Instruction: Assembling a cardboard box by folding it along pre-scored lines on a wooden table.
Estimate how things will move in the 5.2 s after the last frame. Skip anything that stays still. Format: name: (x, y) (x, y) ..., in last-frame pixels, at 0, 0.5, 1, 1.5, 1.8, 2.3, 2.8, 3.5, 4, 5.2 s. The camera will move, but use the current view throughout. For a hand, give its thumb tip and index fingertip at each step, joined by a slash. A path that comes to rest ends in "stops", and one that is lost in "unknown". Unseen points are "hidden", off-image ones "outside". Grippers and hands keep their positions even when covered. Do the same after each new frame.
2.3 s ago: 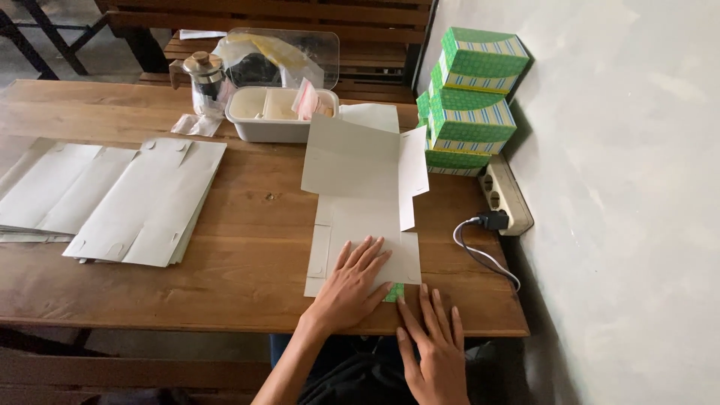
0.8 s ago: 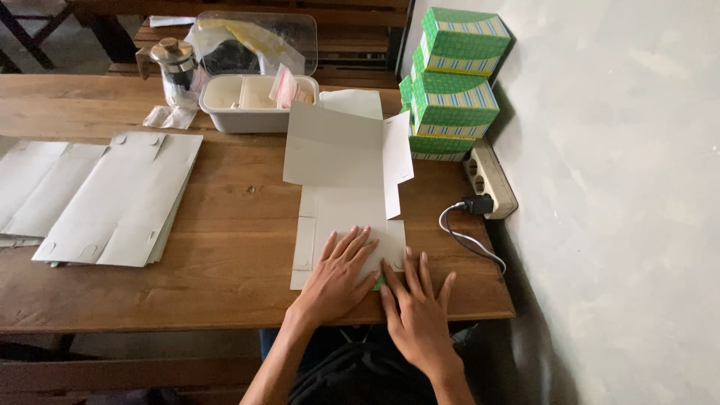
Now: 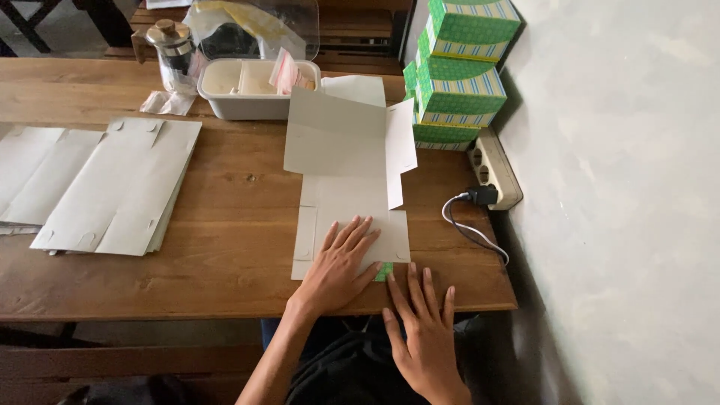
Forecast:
left hand: (380, 264)/(380, 230) (381, 263)/(380, 231) (381, 264)/(379, 230) (382, 264)/(379, 230) (380, 264)/(379, 230) (381, 264)/(379, 231) (302, 264)/(296, 245) (320, 316)/(298, 274) (338, 317)/(326, 284) (333, 269)/(327, 225)
right hand: (386, 312)/(390, 275) (382, 286)/(384, 256) (387, 304)/(391, 268) (383, 295)/(386, 263) (380, 278)/(382, 245) (385, 308)/(385, 275) (350, 288)/(358, 253) (345, 288)/(352, 253) (350, 286)/(352, 254) (343, 297)/(334, 266)

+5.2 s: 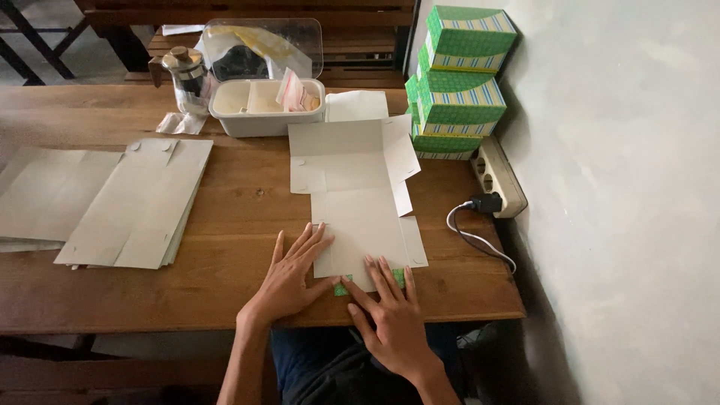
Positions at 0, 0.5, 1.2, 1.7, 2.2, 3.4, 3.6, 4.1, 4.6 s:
left hand: (339, 278)/(334, 236) (337, 283)/(336, 239) (339, 284)/(333, 236) (343, 298)/(336, 238) (336, 275)/(336, 240) (318, 301)/(323, 287) (332, 295)/(320, 286) (328, 273)/(330, 236) (330, 270)/(313, 275)
right hand: (350, 306)/(340, 276) (349, 307)/(341, 277) (348, 307)/(341, 277) (349, 307)/(342, 278) (349, 307)/(342, 277) (418, 296)/(391, 293) (412, 282)/(397, 281) (424, 289)/(396, 274) (413, 280)/(404, 251)

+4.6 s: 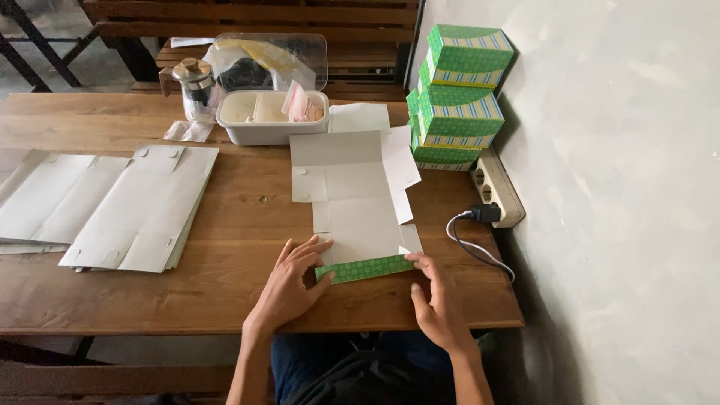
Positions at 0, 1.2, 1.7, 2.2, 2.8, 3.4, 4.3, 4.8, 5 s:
left hand: (334, 275)/(317, 280) (332, 283)/(324, 253) unknown
right hand: (416, 287)/(407, 258) (407, 280)/(409, 271) (405, 279)/(410, 282) (405, 279)/(410, 284) (410, 276)/(410, 275) (413, 275)/(412, 262) (406, 294)/(403, 266) (396, 281)/(399, 250) (401, 301)/(403, 268)

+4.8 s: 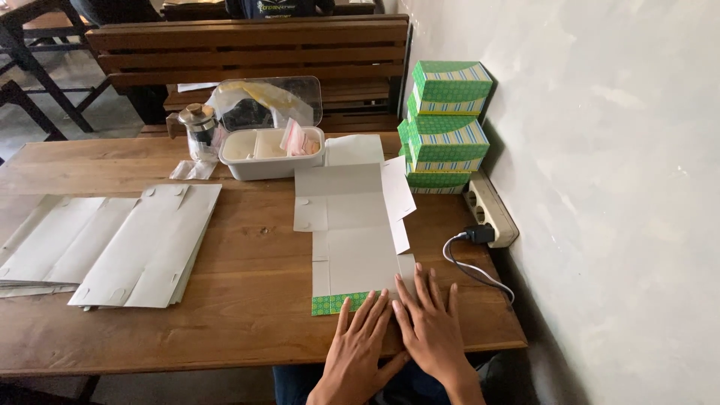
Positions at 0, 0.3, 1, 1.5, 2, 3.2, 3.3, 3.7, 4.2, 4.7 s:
left hand: (410, 354)/(394, 300) (409, 360)/(395, 302) (407, 368)/(397, 303) (388, 325)/(397, 307) (391, 327)/(398, 304) (391, 327)/(398, 304) (391, 327)/(398, 303) (390, 327)/(398, 301) (375, 322)/(385, 301) (332, 316)/(320, 293)
right hand: (394, 306)/(395, 275) (400, 326)/(400, 292) (399, 317)/(401, 289) (401, 317)/(400, 284) (402, 339)/(406, 303) (399, 325)/(403, 292) (402, 331)/(405, 298) (393, 316)/(398, 289) (372, 307)/(386, 273) (366, 313)/(383, 276)

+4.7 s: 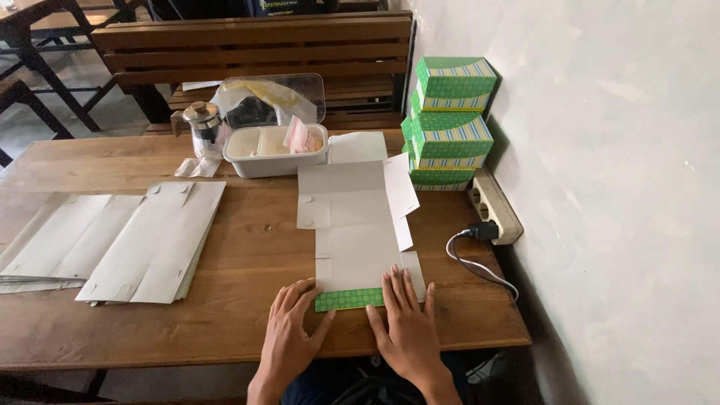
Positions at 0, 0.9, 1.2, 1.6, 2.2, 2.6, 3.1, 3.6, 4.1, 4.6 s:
left hand: (334, 312)/(322, 289) (346, 321)/(342, 305) (345, 318)/(342, 308) (344, 320)/(341, 313) (351, 321)/(338, 286) (343, 319)/(338, 312) (337, 313)/(338, 307) (338, 314)/(337, 301) (346, 315)/(336, 290) (338, 314)/(336, 308)
right hand: (368, 309)/(384, 272) (360, 323)/(353, 286) (360, 323)/(350, 292) (358, 329)/(345, 299) stops

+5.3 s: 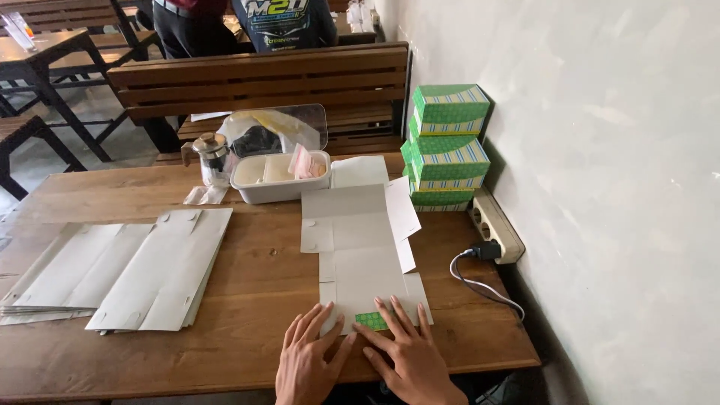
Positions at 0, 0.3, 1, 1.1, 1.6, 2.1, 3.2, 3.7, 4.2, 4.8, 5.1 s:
unfolded cardboard box blank, white inside and green outside: (361, 254) (362, 255) (361, 255) (361, 255) (362, 257) (363, 264) (353, 273) stops
left hand: (353, 340)/(344, 321) (348, 338)/(344, 337) (341, 334)/(339, 317) (338, 334)/(334, 317) (327, 344)/(336, 336) (329, 361)/(346, 358) (338, 368)/(355, 367) (333, 377)/(353, 358) (340, 359)/(350, 342) (351, 379)/(356, 380) (354, 391)/(356, 391)
right hand: (365, 350)/(354, 322) (364, 350)/(354, 321) (412, 326)/(406, 303) (418, 325)/(411, 301) (437, 327)/(423, 302) (433, 326)/(419, 311) (436, 333)/(411, 314) (437, 332)/(411, 314) (435, 331)/(411, 305) (454, 329)/(439, 336) (453, 329)/(436, 333)

